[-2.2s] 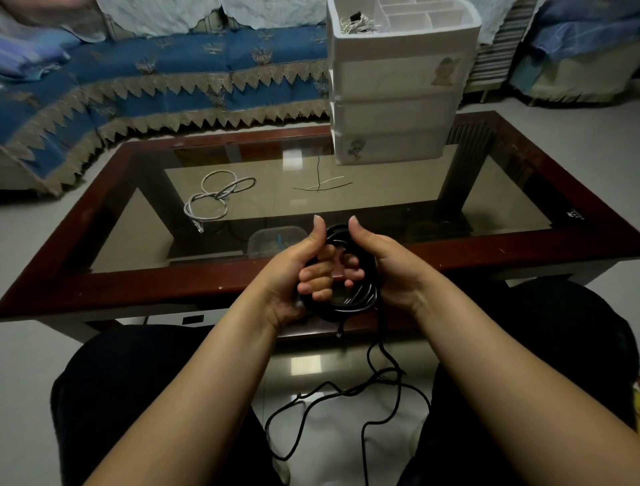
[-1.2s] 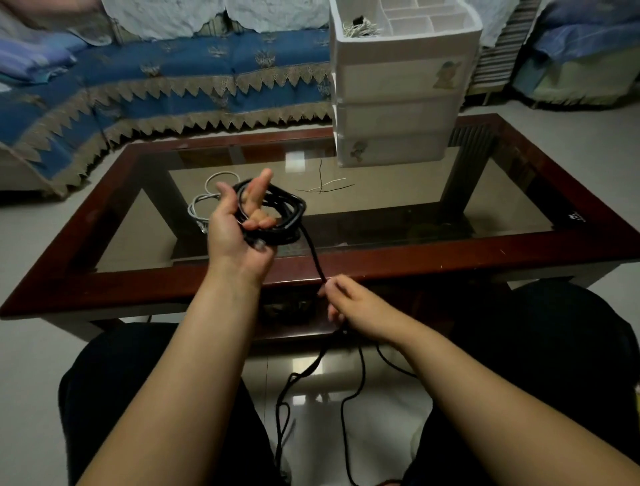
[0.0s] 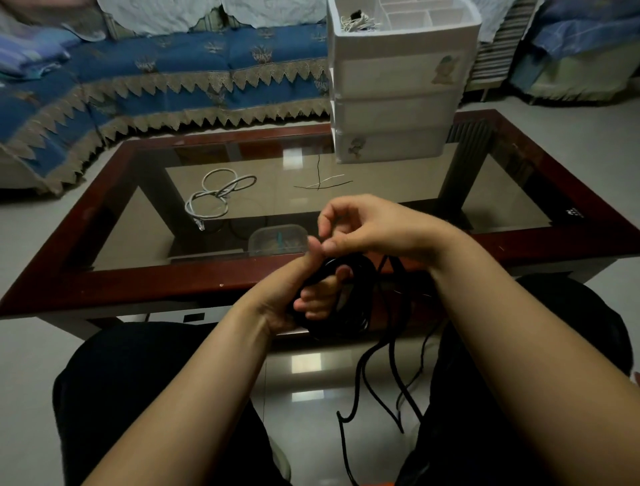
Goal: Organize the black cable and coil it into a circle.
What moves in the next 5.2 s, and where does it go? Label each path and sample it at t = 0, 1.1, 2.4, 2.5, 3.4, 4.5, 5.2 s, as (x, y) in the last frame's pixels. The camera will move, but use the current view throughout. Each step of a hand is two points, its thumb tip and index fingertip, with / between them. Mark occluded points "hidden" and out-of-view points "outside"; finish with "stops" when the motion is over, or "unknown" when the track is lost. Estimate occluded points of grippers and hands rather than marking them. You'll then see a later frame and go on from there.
black cable: (340, 293) (242, 225) (276, 227) (276, 228) (340, 289) (229, 240) (300, 247)
left hand: (324, 239)/(346, 282) (199, 180)/(221, 210) (238, 191)/(259, 209) (250, 195)/(271, 215) (311, 226)/(363, 282) (203, 216)/(201, 233) (297, 216)/(287, 237)
right hand: (321, 246)/(318, 238) (394, 294)/(402, 292) (300, 311)/(301, 274) (300, 312)/(299, 272) (313, 261)/(325, 228) (415, 215)/(405, 222) (323, 249)/(335, 197)

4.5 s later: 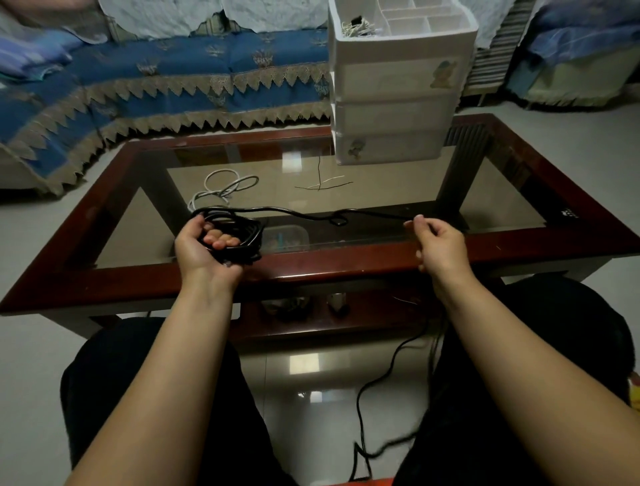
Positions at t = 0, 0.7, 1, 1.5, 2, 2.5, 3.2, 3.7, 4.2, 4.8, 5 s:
black cable: (233, 236) (303, 243) (310, 262) (322, 244) (280, 211) (271, 212) (277, 219) (275, 211) (294, 227) (242, 211) (250, 216)
left hand: (208, 213)/(206, 229) (300, 213)/(290, 233) (319, 240)/(292, 260) (283, 201)/(316, 227) (227, 179)/(257, 194) (218, 188)/(243, 200) (225, 187)/(254, 203) (219, 181)/(249, 197) (245, 195)/(271, 213) (189, 181)/(222, 200) (214, 185)/(242, 206)
right hand: (414, 213)/(404, 221) (325, 245)/(337, 194) (348, 208)/(340, 220) (332, 255)/(332, 244) (338, 253)/(334, 256) (373, 225)/(366, 222) (348, 239)/(347, 231) (324, 262)/(326, 250) (344, 206)/(353, 185) (359, 259)/(352, 283) (375, 293)/(367, 260)

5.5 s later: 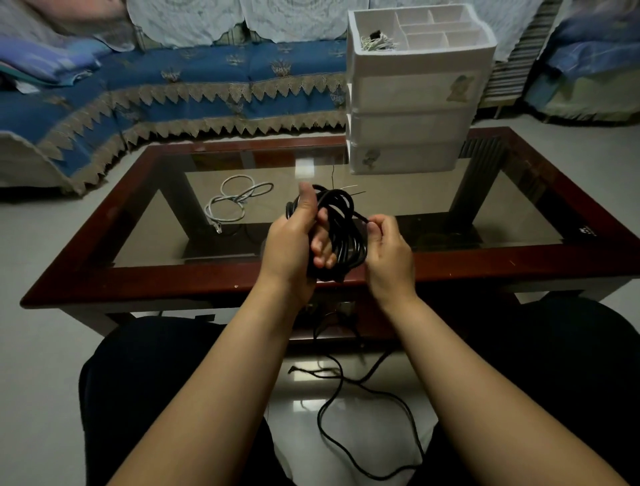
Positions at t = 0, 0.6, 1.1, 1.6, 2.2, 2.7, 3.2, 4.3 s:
black cable: (333, 233) (301, 232) (278, 219) (337, 292) (350, 282) (356, 281) (303, 241) (335, 289)
left hand: (305, 180)/(330, 220) (252, 201)/(291, 218) (302, 213)/(315, 246) (331, 225)/(345, 294) (354, 255)/(330, 275) (365, 258)/(371, 274) (287, 219)/(292, 224) (341, 222)/(375, 275)
right hand: (372, 223)/(370, 222) (319, 291)/(316, 281) (315, 297)/(314, 297) (331, 272)/(358, 266) (364, 238)/(334, 260) (361, 221)/(349, 258) (347, 270)/(337, 273) (335, 259)/(347, 247)

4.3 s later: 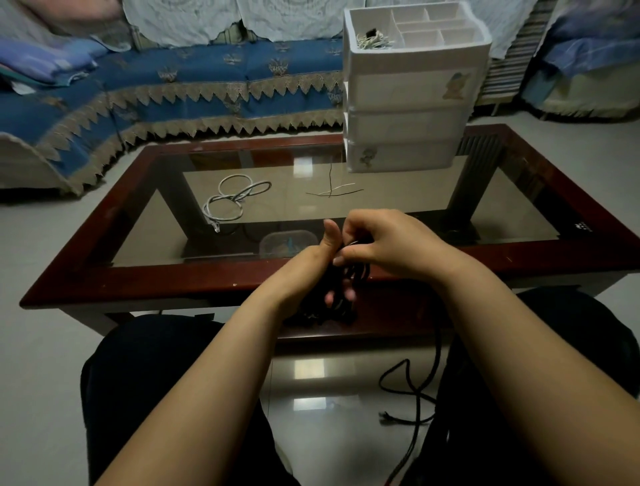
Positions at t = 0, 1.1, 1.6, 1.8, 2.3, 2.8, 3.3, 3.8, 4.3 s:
black cable: (332, 286) (289, 234) (284, 231) (308, 227) (321, 281) (325, 284) (308, 261) (307, 247) (292, 236)
left hand: (337, 219)/(371, 272) (250, 202)/(275, 208) (285, 194)/(304, 215) (337, 213)/(329, 239) (345, 222)/(351, 272) (334, 285)/(327, 283) (301, 246)/(285, 252) (291, 222)/(287, 231) (267, 206)/(275, 221)
right hand: (331, 256)/(344, 244) (340, 269)/(331, 257) (329, 287)/(321, 264) (334, 282)/(323, 252) (326, 264)/(345, 231) (343, 262)/(358, 241) (381, 240)/(373, 256) (354, 265)/(344, 274) (352, 284)/(344, 284)

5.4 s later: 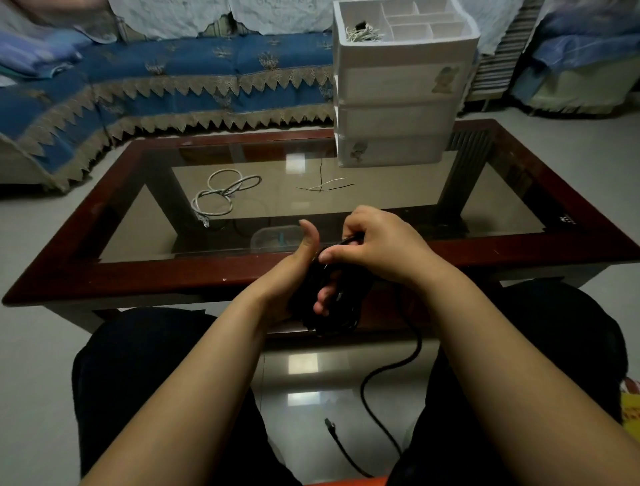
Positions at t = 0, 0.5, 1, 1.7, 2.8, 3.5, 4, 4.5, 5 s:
black cable: (335, 291) (332, 269) (337, 267) (305, 237) (315, 268) (345, 287) (343, 280) (334, 256) (283, 224)
left hand: (311, 219)/(364, 266) (330, 251)/(313, 267) (333, 247)/(318, 266) (294, 218)/(283, 228) (339, 231)/(330, 254) (336, 224)/(352, 278) (356, 259)/(338, 274) (323, 225)/(318, 235) (263, 197)/(262, 211)
right hand: (315, 256)/(345, 251) (339, 239)/(321, 252) (350, 210)/(333, 250) (342, 243)/(329, 257) (329, 256)/(328, 248) (340, 228)/(360, 223) (358, 226)/(363, 233) (362, 226)/(350, 228) (329, 270)/(338, 263)

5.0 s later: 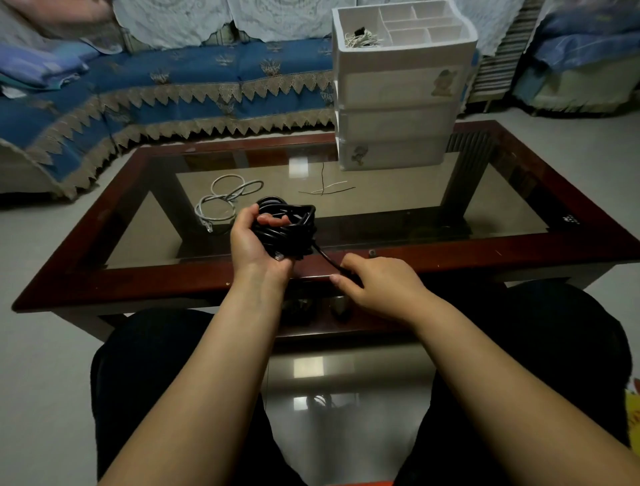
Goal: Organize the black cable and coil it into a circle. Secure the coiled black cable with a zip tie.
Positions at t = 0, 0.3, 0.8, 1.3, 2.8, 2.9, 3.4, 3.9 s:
black cable: (284, 228) (300, 243) (338, 290) (334, 281) (315, 215) (309, 212) (302, 200) (290, 206)
left hand: (264, 202)/(263, 216) (295, 216)/(298, 222) (326, 208)/(357, 269) (317, 214)/(352, 254) (315, 176)/(320, 188) (311, 174)/(314, 184) (308, 166)/(306, 185) (294, 171)/(290, 188)
right hand: (331, 273)/(340, 265) (320, 286)/(331, 279) (316, 279)/(335, 255) (304, 257)/(314, 224) (294, 194)/(298, 184) (294, 179)/(299, 187) (336, 201)/(343, 199) (334, 197)/(341, 195)

